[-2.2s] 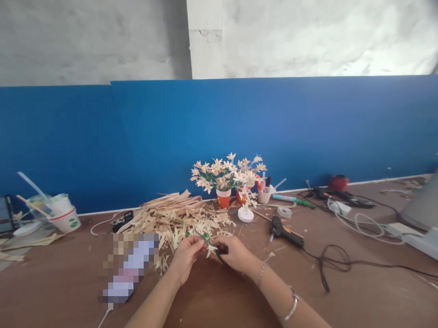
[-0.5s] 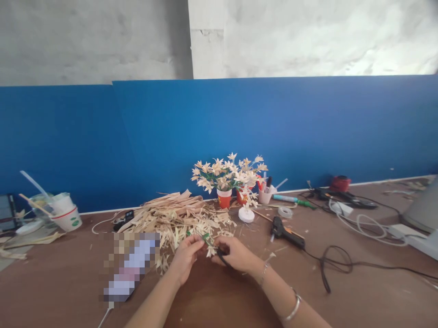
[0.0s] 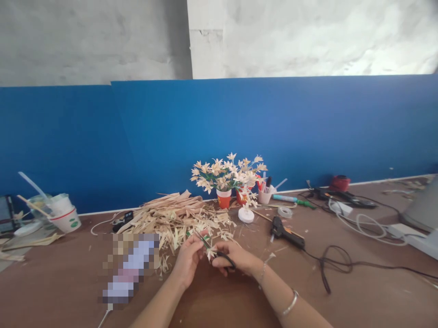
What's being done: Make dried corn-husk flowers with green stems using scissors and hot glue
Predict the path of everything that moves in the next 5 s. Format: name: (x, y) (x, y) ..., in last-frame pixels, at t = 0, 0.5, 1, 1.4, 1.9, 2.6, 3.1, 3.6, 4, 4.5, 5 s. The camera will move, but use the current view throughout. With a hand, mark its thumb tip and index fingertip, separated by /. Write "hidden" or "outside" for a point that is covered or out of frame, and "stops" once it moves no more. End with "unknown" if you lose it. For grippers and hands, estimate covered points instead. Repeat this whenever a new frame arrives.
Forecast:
black-handled scissors: (216, 252) (216, 253) (218, 252) (225, 243) (223, 252) stops
corn-husk flower with green stem: (210, 252) (209, 252) (211, 250) (206, 250) (206, 253) (214, 253) (239, 220) (260, 207) stops
left hand: (204, 242)/(200, 248) (204, 242)/(200, 247) (204, 242)/(199, 248) (201, 239)/(202, 237) (206, 243)/(203, 245) (209, 246)/(207, 246) (209, 242)/(216, 247) (209, 242)/(216, 247) (208, 241)/(216, 247) (209, 242)/(216, 247) (211, 242)/(211, 245)
right hand: (212, 265)/(212, 260) (210, 267)/(214, 256) (210, 267)/(214, 254) (226, 251)/(228, 241) (229, 257)/(225, 241) (219, 253)/(209, 246) (239, 224)/(237, 224) (260, 212)/(259, 213) (257, 219)/(258, 222) (248, 217)/(248, 220) (234, 227)/(233, 230)

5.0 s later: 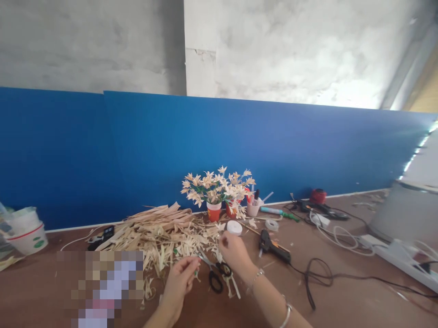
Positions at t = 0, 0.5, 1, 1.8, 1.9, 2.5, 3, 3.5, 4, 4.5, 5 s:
black hot glue gun: (272, 246) (272, 246) (272, 246) (270, 240) (275, 238) (216, 261) (212, 263) (213, 265) (213, 269) stops
corn-husk flower on thin wire: (220, 239) (200, 266) (202, 263) (198, 260) (198, 261) (198, 260) (197, 258) (198, 259) stops
right hand: (223, 243)/(222, 245) (201, 269)/(203, 273) (200, 271)/(200, 276) (276, 247)/(275, 238) (276, 243)/(278, 238) (223, 265)/(224, 265) (217, 268)/(220, 271) (221, 271)/(220, 269) stops

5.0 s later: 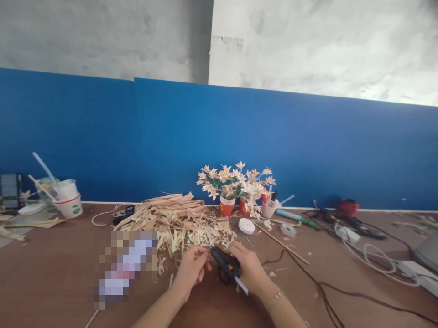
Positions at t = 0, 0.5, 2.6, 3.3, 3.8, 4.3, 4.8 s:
black hot glue gun: (225, 263) (225, 264) (289, 255) stops
green ribbon strip: (310, 224) (310, 224) (305, 212) (223, 263) (226, 275) (228, 282) (232, 285)
right hand: (230, 266)/(227, 262) (232, 265)/(228, 260) (311, 211)/(311, 215) (227, 259)/(224, 253) (215, 258)/(220, 261) (215, 256)/(217, 256) (215, 254)/(213, 257)

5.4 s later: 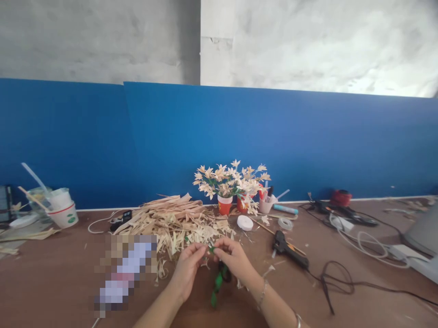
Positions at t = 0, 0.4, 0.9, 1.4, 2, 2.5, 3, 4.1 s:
green ribbon strip: (218, 282) (210, 270) (209, 272) (210, 272) (208, 267) (206, 266) (208, 260) (209, 277)
left hand: (206, 247)/(207, 249) (212, 251)/(213, 257) (213, 253)/(213, 259) (212, 253)/(212, 259) (209, 249)/(208, 254) (211, 253)/(213, 259) (208, 258)/(211, 249) (211, 254)/(211, 249)

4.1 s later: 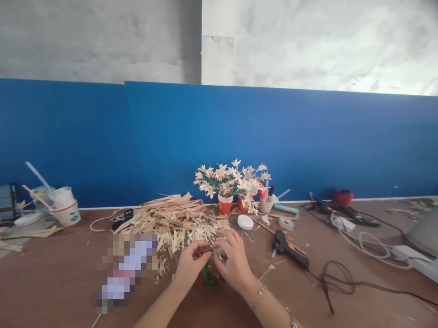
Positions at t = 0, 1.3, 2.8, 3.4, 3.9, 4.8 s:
green ribbon strip: (209, 275) (206, 273) (203, 278) stops
corn-husk flower on thin wire: (214, 251) (214, 252) (215, 257) (219, 263) (215, 254) (216, 261)
right hand: (219, 252)/(214, 248) (217, 257)/(212, 247) (214, 257)/(216, 260) (216, 261)/(216, 263) (213, 259)/(211, 251) (216, 259)/(214, 260)

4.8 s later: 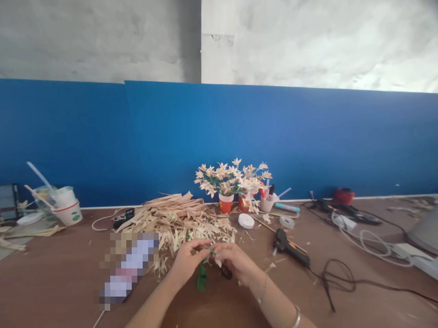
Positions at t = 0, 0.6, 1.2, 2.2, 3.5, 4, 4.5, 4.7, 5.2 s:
green ribbon strip: (202, 276) (203, 277) (202, 278) (202, 276) (206, 282) (207, 283) (206, 282) (208, 280) (213, 270)
left hand: (209, 250)/(212, 246) (209, 249)/(211, 250) (209, 253)/(211, 256) (208, 250)/(209, 251) (210, 254)/(211, 254) (210, 253)/(211, 257) (209, 255)/(207, 252) (208, 252)/(206, 255) (209, 251)/(213, 252)

